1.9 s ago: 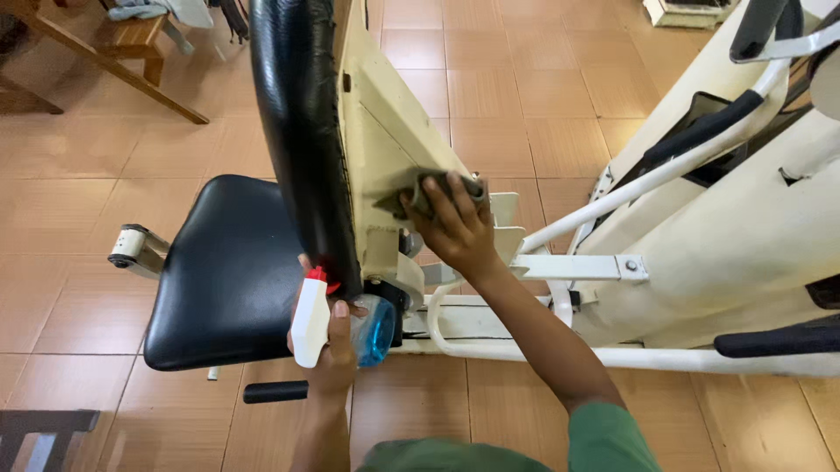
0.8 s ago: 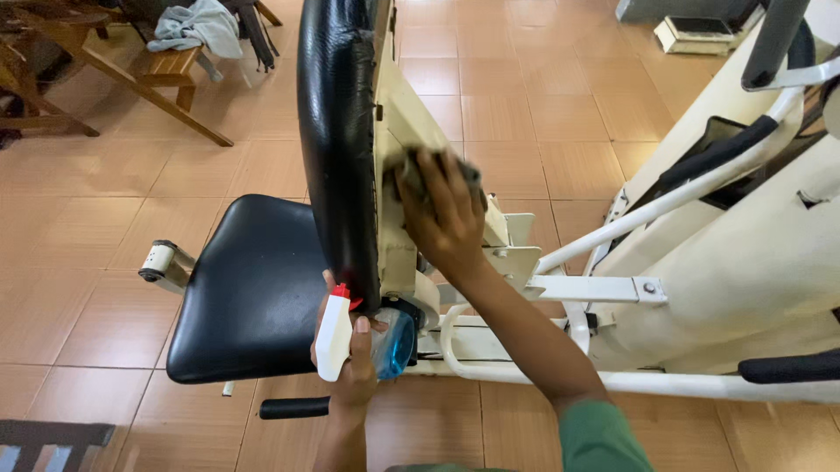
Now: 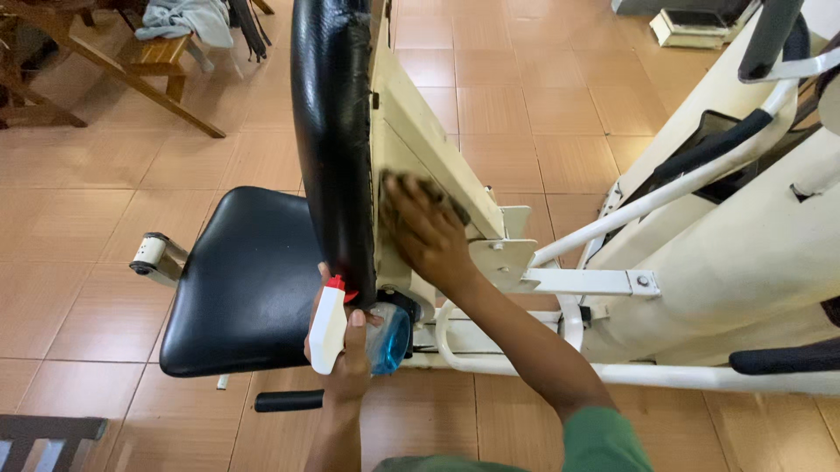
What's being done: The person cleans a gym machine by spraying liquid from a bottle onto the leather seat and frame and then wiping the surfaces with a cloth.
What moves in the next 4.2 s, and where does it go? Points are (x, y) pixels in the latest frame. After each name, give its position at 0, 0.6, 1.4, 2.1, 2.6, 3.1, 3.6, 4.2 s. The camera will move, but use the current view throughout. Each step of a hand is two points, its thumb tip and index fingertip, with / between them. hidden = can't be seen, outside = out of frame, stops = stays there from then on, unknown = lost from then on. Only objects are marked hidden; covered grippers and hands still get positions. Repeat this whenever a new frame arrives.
spray bottle with blue liquid: (357, 332) (357, 331) (361, 331) (436, 358) (452, 318) (459, 314) (461, 321) (447, 320)
grey cleaning cloth: (420, 199) (423, 219) (463, 231) (512, 272) (507, 269) (515, 267) (540, 260) (485, 258)
left hand: (356, 311)/(336, 276) (356, 313)/(322, 272) (360, 314)/(324, 274) (452, 349)/(445, 333) (472, 306)/(463, 286) (473, 307)/(465, 276) (476, 314)/(472, 288) (461, 308)/(454, 283)
right hand: (393, 218)/(379, 205) (399, 237)/(387, 227) (447, 233)/(443, 229) (500, 276)/(495, 275) (501, 274)/(500, 267) (512, 268)/(528, 256) (539, 265)/(556, 244) (466, 265)/(473, 255)

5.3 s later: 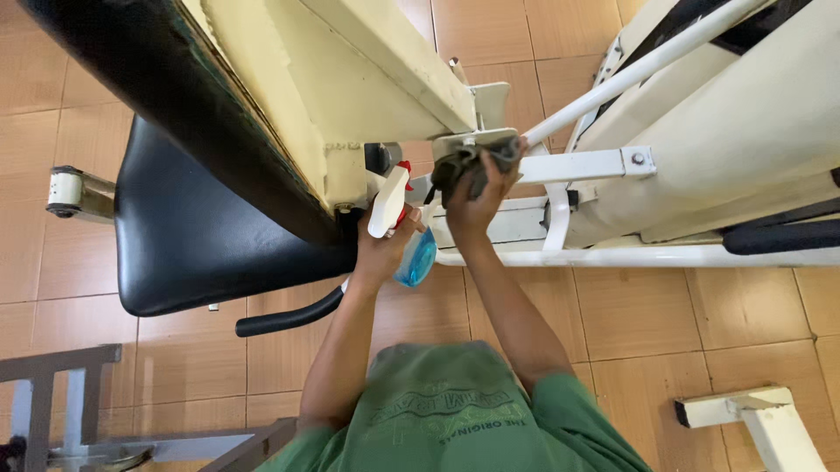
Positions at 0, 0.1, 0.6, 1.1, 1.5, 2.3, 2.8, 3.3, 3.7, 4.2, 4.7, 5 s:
spray bottle with blue liquid: (402, 227) (404, 227) (411, 221) (408, 226) (400, 236) (399, 227) (400, 228) (421, 222) (428, 212) (436, 206) stops
grey cleaning cloth: (475, 163) (468, 161) (485, 173) (461, 169) (449, 172) (453, 167) (461, 175) (461, 176) (476, 146) (505, 154) (509, 169) (483, 149)
left hand: (419, 211)/(417, 219) (422, 209)/(420, 214) (430, 208)/(420, 180) (427, 213)/(414, 181) (418, 226)/(406, 194) (418, 219)/(416, 229) (421, 215)/(421, 217) (438, 207)/(418, 160) (443, 200)/(424, 157) (451, 201)/(441, 169) stops
right hand: (474, 167)/(484, 149) (455, 159)/(463, 147) (499, 177)/(524, 158) (431, 168)/(432, 163) (441, 180)/(435, 167) (439, 176)/(432, 173) (450, 183)/(442, 180) (451, 188)/(446, 183) (477, 154)/(478, 142) (499, 156)/(515, 131) (506, 169)/(513, 157) (483, 159)/(482, 151)

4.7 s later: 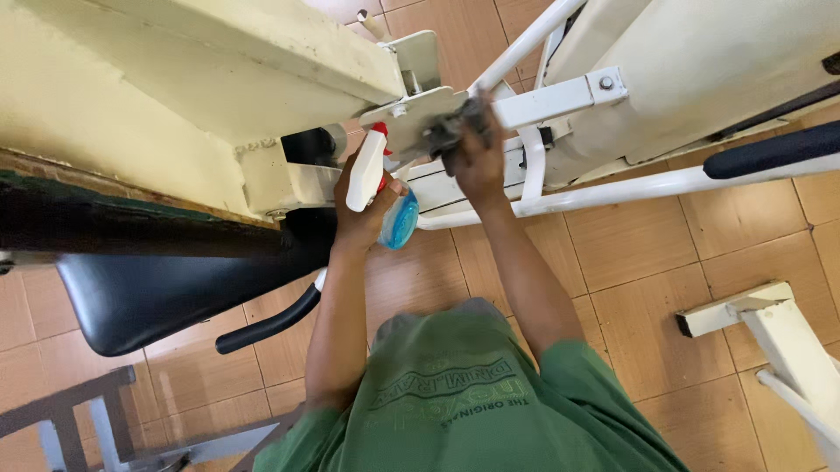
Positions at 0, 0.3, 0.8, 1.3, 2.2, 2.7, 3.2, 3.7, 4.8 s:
spray bottle with blue liquid: (382, 190) (383, 191) (385, 192) (402, 200) (396, 188) (392, 187) (425, 195) (469, 149) (465, 145)
grey cleaning cloth: (457, 128) (418, 115) (437, 145) (489, 122) (480, 106) (496, 96) (495, 84) (501, 79) (494, 92)
left hand: (398, 180)/(376, 142) (401, 180)/(378, 138) (404, 184)/(378, 140) (410, 192)/(370, 149) (412, 178)/(391, 139) (407, 181)/(382, 137) (443, 191)/(437, 182) (486, 153)/(480, 117) (483, 149)/(482, 118)
right hand: (454, 129)/(457, 115) (422, 124)/(416, 118) (420, 161)/(414, 164) (493, 136)/(502, 114) (481, 124)/(468, 111) (492, 116)/(484, 98) (494, 97)/(505, 63) (496, 90)/(502, 70) (488, 112)/(482, 96)

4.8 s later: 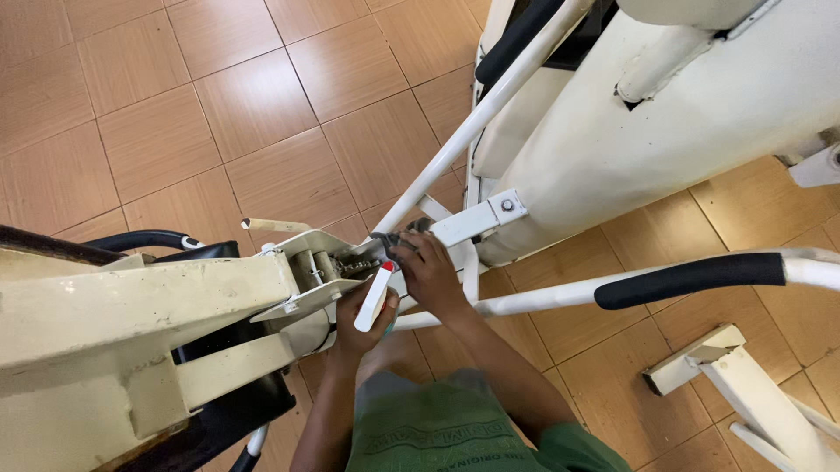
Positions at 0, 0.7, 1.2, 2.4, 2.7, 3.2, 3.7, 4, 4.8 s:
spray bottle with blue liquid: (377, 300) (381, 301) (384, 300) (384, 301) (381, 299) (382, 299) (382, 299) (384, 298) (448, 311)
grey cleaning cloth: (400, 241) (436, 222) (421, 229) (439, 221) (469, 203) (481, 193) (468, 202) (403, 236) (527, 274)
left hand: (395, 300)/(389, 273) (397, 297)/(396, 301) (399, 297)/(399, 301) (401, 297)/(398, 279) (400, 299)/(391, 276) (399, 300)/(390, 274) (399, 301)/(390, 274) (401, 300)/(392, 273) (463, 312)/(455, 282)
right hand: (399, 258)/(389, 248) (437, 234)/(428, 225) (422, 240)/(418, 233) (443, 228)/(444, 221) (467, 217)/(461, 212) (479, 205)/(471, 200) (471, 212)/(466, 202) (400, 253)/(394, 246) (529, 286)/(523, 284)

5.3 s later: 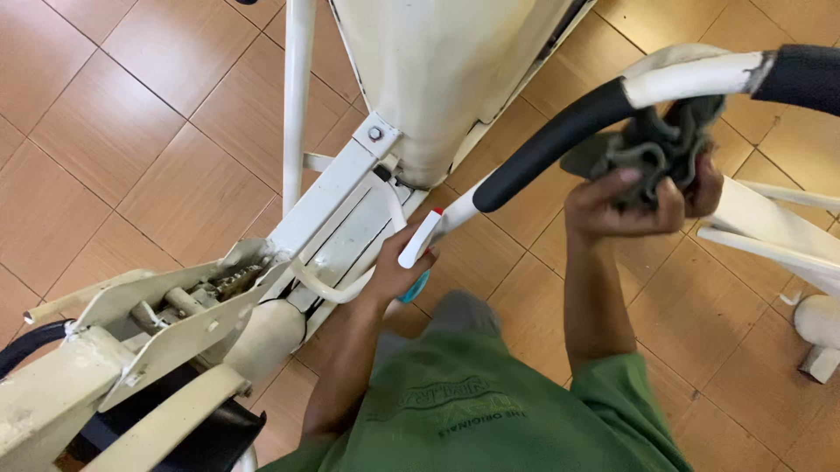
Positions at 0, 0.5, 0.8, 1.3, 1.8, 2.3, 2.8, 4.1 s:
spray bottle with blue liquid: (419, 254) (455, 241) (462, 238) (463, 234) (467, 232) (470, 246) (466, 247) (469, 263)
grey cleaning cloth: (646, 151) (630, 142) (679, 116) (653, 129) (656, 128) (631, 137) (654, 119) (572, 197)
left hand: (437, 248)/(438, 217) (474, 232)/(471, 209) (480, 225)/(477, 223) (480, 224)/(477, 218) (485, 221)/(482, 210) (484, 246)/(486, 214) (482, 246)/(483, 208) (487, 262)/(491, 220)
right hand: (641, 175)/(661, 184) (623, 142)/(643, 151) (737, 116)/(766, 110) (659, 106)/(710, 98) (674, 64)/(769, 43) (625, 145)/(676, 125) (652, 109)/(717, 111) (558, 202)/(575, 185)

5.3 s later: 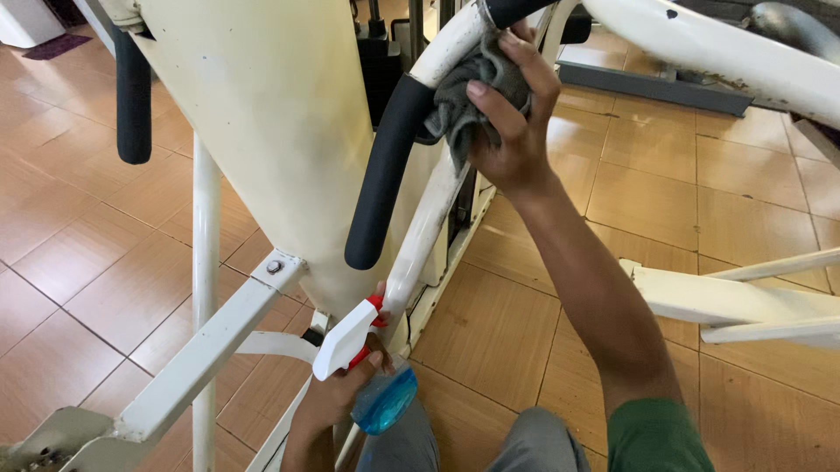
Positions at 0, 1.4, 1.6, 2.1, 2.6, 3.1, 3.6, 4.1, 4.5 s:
spray bottle with blue liquid: (369, 367) (352, 390) (354, 390) (350, 391) (352, 389) (356, 389) (351, 394) (352, 391) (350, 380)
grey cleaning cloth: (475, 98) (408, 243) (429, 183) (422, 222) (403, 256) (400, 261) (421, 198) (422, 196) (435, 155)
left hand: (381, 351)/(393, 326) (359, 381)/(362, 331) (361, 381)/(360, 327) (353, 385)/(363, 341) (356, 384)/(364, 340) (359, 382)/(368, 334) (356, 379)/(365, 333) (360, 381)/(367, 334) (368, 352)/(377, 315)
right hand: (461, 101)/(473, 92) (400, 268)/(399, 264) (420, 206)/(422, 199) (405, 233)/(406, 235) (395, 265)/(401, 264) (397, 285)/(391, 279) (410, 223)/(408, 216) (413, 219)/(407, 215) (422, 181)/(418, 174)

